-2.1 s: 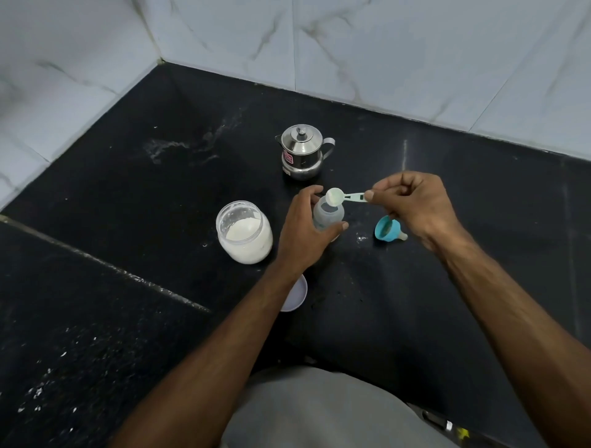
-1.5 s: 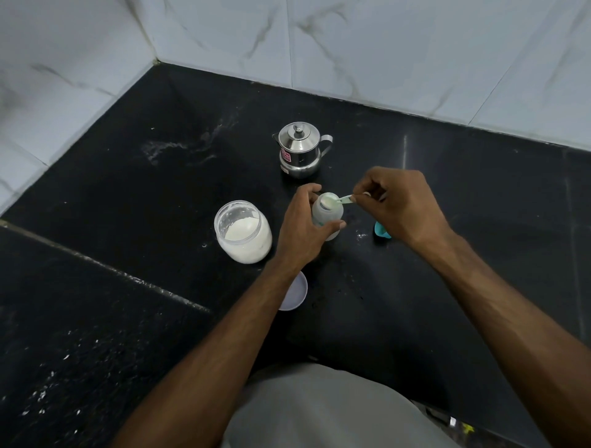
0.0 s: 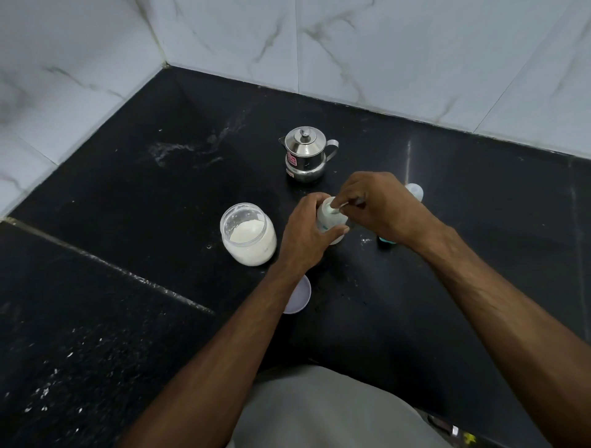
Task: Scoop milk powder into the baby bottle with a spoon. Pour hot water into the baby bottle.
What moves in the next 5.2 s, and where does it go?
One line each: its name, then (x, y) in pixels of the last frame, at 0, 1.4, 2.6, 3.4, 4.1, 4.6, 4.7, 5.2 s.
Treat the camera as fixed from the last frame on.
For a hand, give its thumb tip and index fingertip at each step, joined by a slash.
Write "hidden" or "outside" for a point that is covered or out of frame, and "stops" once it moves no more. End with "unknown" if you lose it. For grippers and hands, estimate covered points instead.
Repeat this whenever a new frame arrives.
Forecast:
pale green measuring scoop: (336, 206) (334, 209) (349, 190) (245, 222) (246, 234) stops
left hand: (347, 227)/(330, 200) (347, 227)/(330, 199) (344, 236)/(317, 199) (322, 254)/(302, 233) (326, 250)/(305, 228) (341, 233)/(315, 200) (344, 232)/(317, 198) (347, 229)/(326, 200)
right hand: (342, 206)/(331, 201) (342, 206)/(335, 203) (373, 178)/(371, 172) (255, 202)/(254, 198) (264, 197)/(260, 195) (325, 149)/(326, 152) (332, 142)/(331, 147) (323, 135)/(328, 146)

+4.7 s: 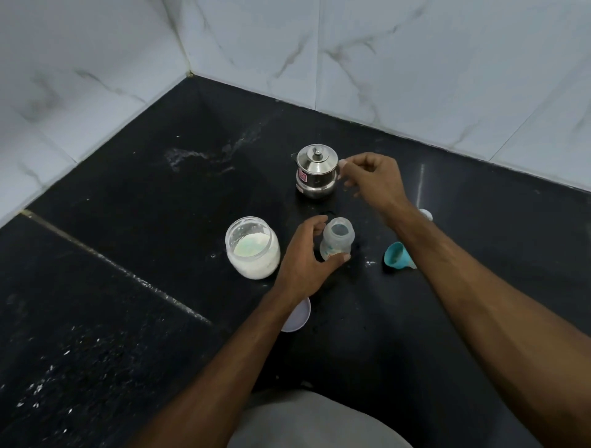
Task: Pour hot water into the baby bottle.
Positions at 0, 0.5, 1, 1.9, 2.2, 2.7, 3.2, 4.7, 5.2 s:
small steel kettle: (317, 171) (316, 170) (317, 171) (369, 176) (386, 190) (388, 207) (391, 208) (386, 201) (388, 199)
left hand: (348, 254)/(324, 217) (351, 251)/(333, 220) (351, 248)/(338, 222) (350, 250)/(340, 221) (348, 252)/(340, 222) (347, 253)/(338, 223) (349, 252)/(340, 223) (347, 252)/(335, 221) (347, 252)/(336, 221)
right hand: (343, 164)/(342, 167) (335, 155)/(339, 166) (336, 160)/(340, 174) (387, 155)/(407, 174) (403, 170)/(426, 185) (401, 181)/(421, 199) (396, 183)/(427, 199) (383, 187)/(413, 199) (386, 183)/(415, 196)

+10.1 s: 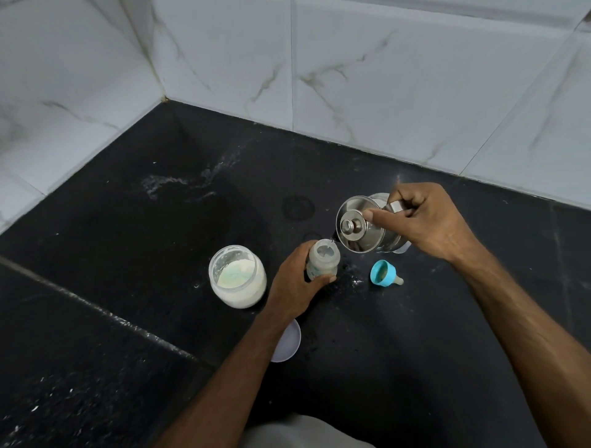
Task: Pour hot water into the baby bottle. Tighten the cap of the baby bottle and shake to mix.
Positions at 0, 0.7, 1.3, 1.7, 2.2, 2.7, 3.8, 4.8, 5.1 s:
small steel kettle: (370, 224) (375, 205) (321, 183) (299, 181) (294, 189) (297, 194) stops
blue screw ring with teat: (385, 273) (385, 273) (385, 273) (385, 273) hidden hidden (383, 258) (324, 249) (324, 249)
right hand: (366, 212)/(396, 223) (400, 179)/(419, 203) (339, 168)/(350, 182) (314, 167)/(323, 179) (307, 176)/(315, 188) (313, 180)/(321, 194) (372, 272)/(384, 240) (327, 261)/(307, 236) (325, 262)/(311, 238)

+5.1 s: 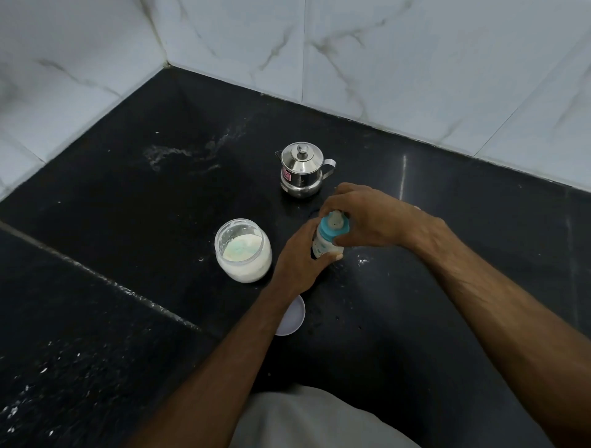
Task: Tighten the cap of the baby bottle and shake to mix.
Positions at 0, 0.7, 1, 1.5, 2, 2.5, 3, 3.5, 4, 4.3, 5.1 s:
right hand: (333, 239)/(319, 214) (325, 231)/(331, 207) (325, 243)/(330, 214) (336, 237)/(326, 210) (334, 242)/(320, 201) (332, 240)/(330, 213) (329, 243)/(334, 209) (331, 251)/(328, 198) (335, 243)/(325, 208) (333, 245)/(325, 198) (329, 246)/(324, 206)

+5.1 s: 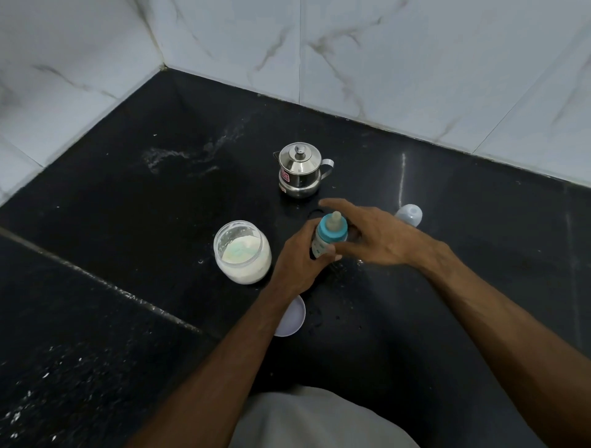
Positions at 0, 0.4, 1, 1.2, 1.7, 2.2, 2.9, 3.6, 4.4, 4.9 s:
clear baby bottle: (325, 245) (326, 245) (324, 245) (326, 243) (325, 245) (329, 246) (328, 246) (330, 247) (329, 247) (347, 260)
blue screw ring with teat: (332, 225) (333, 225) (333, 225) (333, 224) (333, 225) (333, 227) (332, 227) (331, 233) (332, 232) (364, 225)
clear dome bottle cover: (409, 215) (409, 215) (409, 215) (409, 215) (409, 215) (407, 215) (372, 187) (333, 222) (333, 225) (372, 225)
left hand: (338, 251)/(328, 220) (339, 254)/(327, 221) (339, 252)/(327, 220) (341, 253)/(328, 221) (337, 250)/(327, 220) (336, 257)/(326, 216) (338, 256)/(326, 218) (330, 251)/(324, 219) (329, 251)/(326, 219) (311, 286)/(304, 256)
right hand: (328, 246)/(322, 206) (325, 243)/(326, 211) (323, 240)/(332, 215) (327, 239)/(324, 211) (323, 241)/(328, 212) (384, 216)/(393, 195) (351, 206)/(375, 170) (321, 248)/(334, 203) (321, 247)/(337, 204) (348, 245)/(379, 198)

